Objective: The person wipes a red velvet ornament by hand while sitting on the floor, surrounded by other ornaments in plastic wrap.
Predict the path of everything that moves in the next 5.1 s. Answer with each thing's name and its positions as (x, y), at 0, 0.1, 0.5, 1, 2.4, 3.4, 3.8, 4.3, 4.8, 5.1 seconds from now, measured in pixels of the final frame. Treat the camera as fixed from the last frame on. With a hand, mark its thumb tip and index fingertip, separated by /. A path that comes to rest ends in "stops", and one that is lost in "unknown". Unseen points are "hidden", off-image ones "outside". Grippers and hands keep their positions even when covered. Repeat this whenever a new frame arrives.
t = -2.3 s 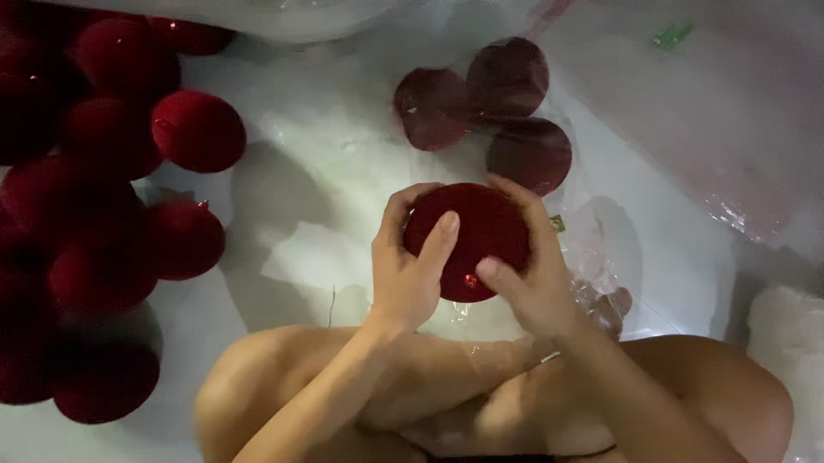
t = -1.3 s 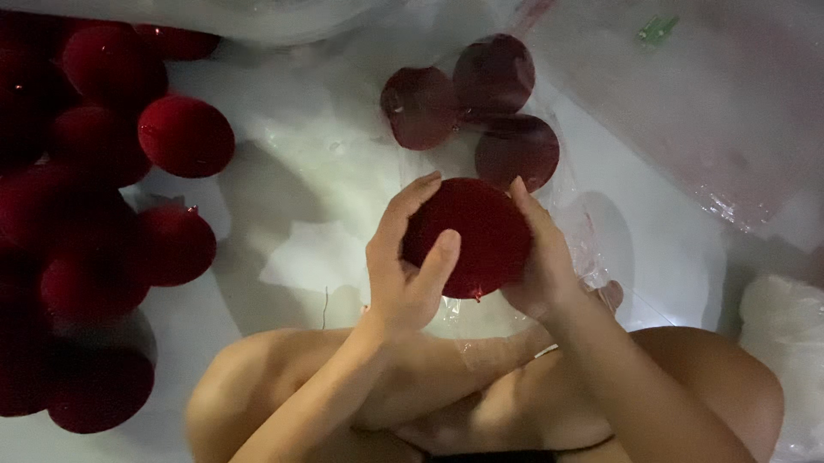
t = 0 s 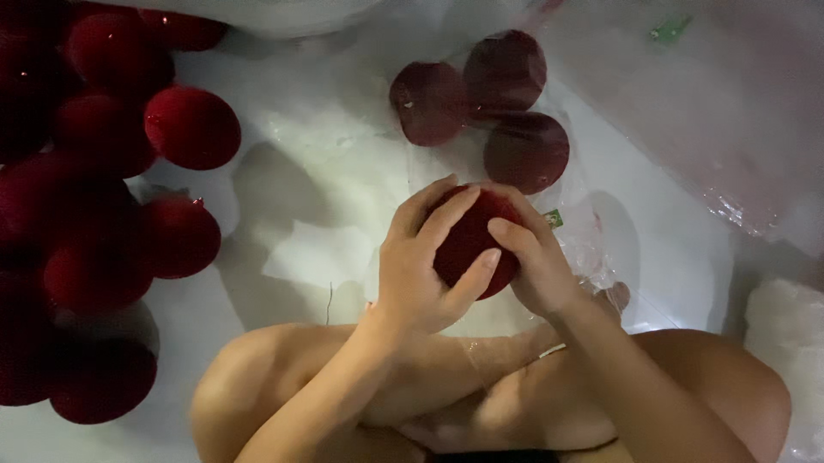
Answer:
red velvet ball ornament: (474, 242) (476, 243) (472, 246) (475, 240) (454, 232) (461, 230) (458, 223) stops
left hand: (492, 250)/(471, 185) (484, 240)/(467, 185) (435, 203)/(451, 184) (439, 199)/(455, 191) (430, 205)/(428, 184) (433, 206)/(428, 178) (421, 196)/(427, 177) (414, 193)/(424, 179) (422, 196)/(424, 175) (421, 194)/(418, 173)
right hand: (491, 221)/(472, 186) (487, 225)/(473, 186) (469, 258)/(482, 194) (450, 273)/(476, 193) (482, 233)/(464, 182) (526, 179)/(490, 176) (447, 257)/(494, 167) (511, 193)/(484, 172) (512, 195)/(485, 173) (476, 245)/(484, 164)

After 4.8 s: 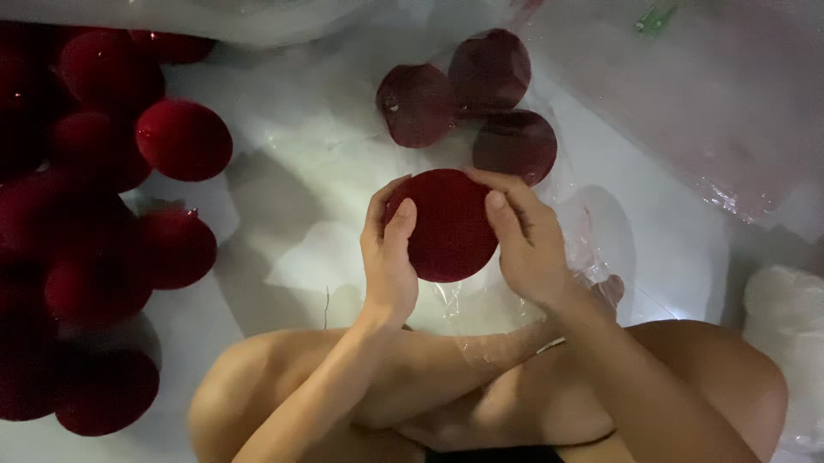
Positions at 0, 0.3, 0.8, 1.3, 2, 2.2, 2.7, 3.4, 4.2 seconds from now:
red velvet ball ornament: (443, 225) (442, 220) (447, 221) (458, 210) (434, 226) (453, 223) (439, 218) (420, 202) (450, 209)
left hand: (408, 199)/(411, 178) (407, 197)/(405, 175) (407, 200)/(409, 169) (400, 195)/(415, 158) (366, 181)/(413, 167) (390, 196)/(413, 171) (386, 189)/(408, 187) (348, 176)/(398, 164) (390, 178)/(434, 178)
right hand: (496, 194)/(470, 173) (461, 245)/(468, 164) (521, 185)/(487, 165) (448, 248)/(497, 155) (429, 284)/(451, 212) (434, 280)/(487, 191) (420, 278)/(430, 229) (497, 203)/(510, 160) (453, 256)/(491, 150)

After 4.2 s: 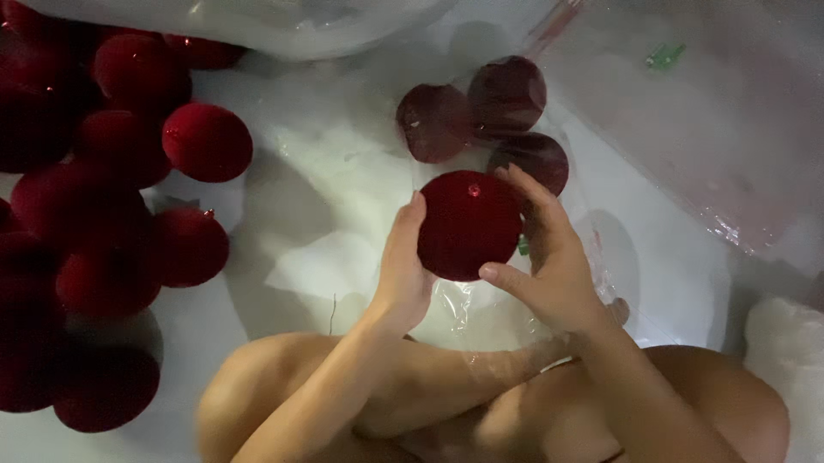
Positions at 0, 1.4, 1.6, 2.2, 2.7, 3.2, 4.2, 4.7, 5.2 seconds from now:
red velvet ball ornament: (469, 225) (449, 222) (444, 221) (451, 224) (452, 225) (459, 226) (472, 238) (469, 247) (462, 247)
left hand: (413, 192)/(453, 194) (388, 189)/(422, 197) (386, 185)/(424, 187) (399, 184)/(432, 192) (404, 187)/(428, 187) (406, 191)/(432, 191) (419, 196)/(447, 193) (377, 186)/(422, 208) (413, 196)/(446, 200)
right hand: (471, 270)/(512, 170) (526, 223)/(536, 169) (521, 219)/(540, 170) (519, 219)/(531, 181) (518, 214)/(524, 185) (524, 207)/(504, 185) (469, 255)/(492, 183) (486, 256)/(489, 191) (466, 277)/(488, 193)

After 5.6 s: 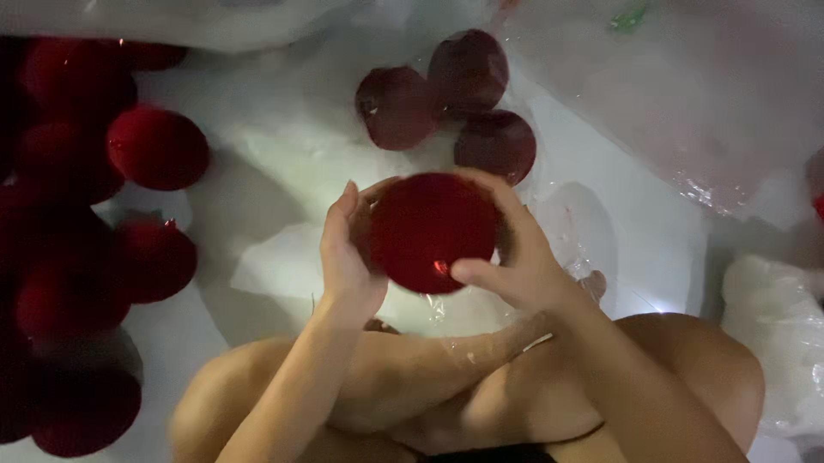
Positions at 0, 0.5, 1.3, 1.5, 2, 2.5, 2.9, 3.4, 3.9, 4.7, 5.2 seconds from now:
red velvet ball ornament: (433, 233) (425, 248) (454, 242) (467, 239) (409, 245) (414, 233) (440, 230) (447, 233) (457, 253) (437, 253) (485, 243)
left hand: (349, 183)/(399, 176) (357, 188)/(412, 182) (379, 193)/(414, 188) (377, 225)/(358, 197) (400, 222)/(363, 199) (386, 200)/(388, 194) (363, 196)/(394, 205) (420, 209)/(406, 181) (382, 188)/(421, 181) (438, 330)/(461, 231) (382, 219)/(427, 189)
right hand: (439, 273)/(454, 171) (437, 299)/(446, 182) (466, 287)/(481, 159) (470, 280)/(506, 152) (512, 197)/(505, 194) (495, 187)/(483, 198) (451, 233)/(464, 178) (444, 258)/(480, 182) (507, 243)/(462, 201) (465, 243)/(443, 191) (568, 211)/(499, 205)

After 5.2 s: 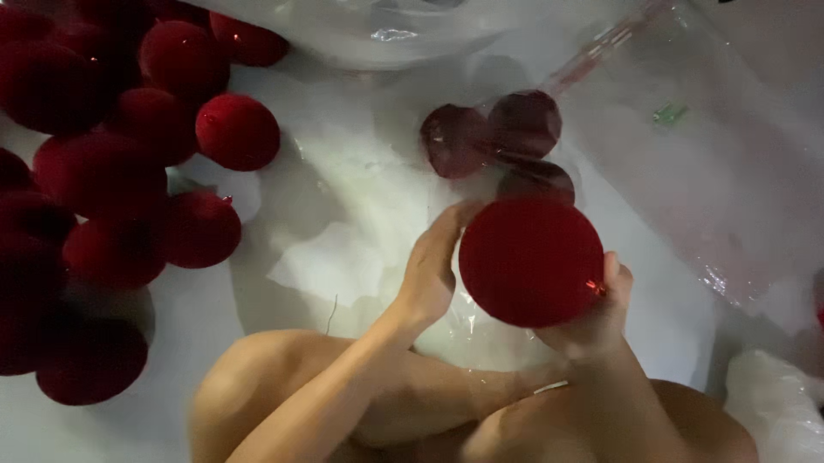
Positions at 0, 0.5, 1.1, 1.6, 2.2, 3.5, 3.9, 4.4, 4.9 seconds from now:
red velvet ball ornament: (530, 261) (499, 250) (503, 264) (491, 255) (500, 256) (500, 270) (501, 296) (519, 265) (521, 284)
left hand: (446, 218)/(488, 203) (507, 297)/(510, 214) (451, 212)/(494, 202) (484, 274)/(509, 214) (431, 213)/(454, 188) (506, 311)/(538, 240) (485, 261)/(508, 229) (470, 228)/(496, 229) (515, 287)/(509, 224)
right hand: (609, 249)/(546, 232) (533, 238)/(499, 226) (556, 265)/(514, 239) (517, 242)/(501, 215) (531, 269)/(524, 215) (524, 253)/(511, 215) (529, 310)/(502, 236) (506, 325)/(562, 216) (566, 266)/(526, 226)

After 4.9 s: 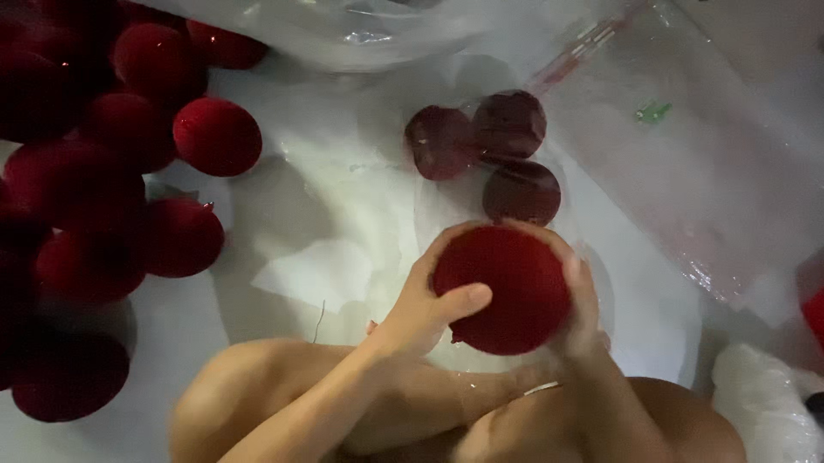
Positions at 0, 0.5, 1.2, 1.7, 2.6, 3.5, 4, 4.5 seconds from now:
red velvet ball ornament: (502, 289) (474, 259) (465, 248) (475, 262) (477, 257) (464, 255) stops
left hand: (496, 293)/(490, 228) (483, 244)/(450, 210) (482, 232)/(443, 207) (473, 244)/(459, 213) (481, 236)/(456, 214) (483, 228)/(450, 219) (475, 221)/(449, 212) (473, 225)/(448, 211)
right hand: (546, 270)/(506, 230) (529, 259)/(522, 219) (527, 272)/(525, 226) (548, 233)/(525, 203) (504, 258)/(522, 205) (517, 241)/(552, 199) (530, 228)/(553, 197) (527, 235)/(560, 195)

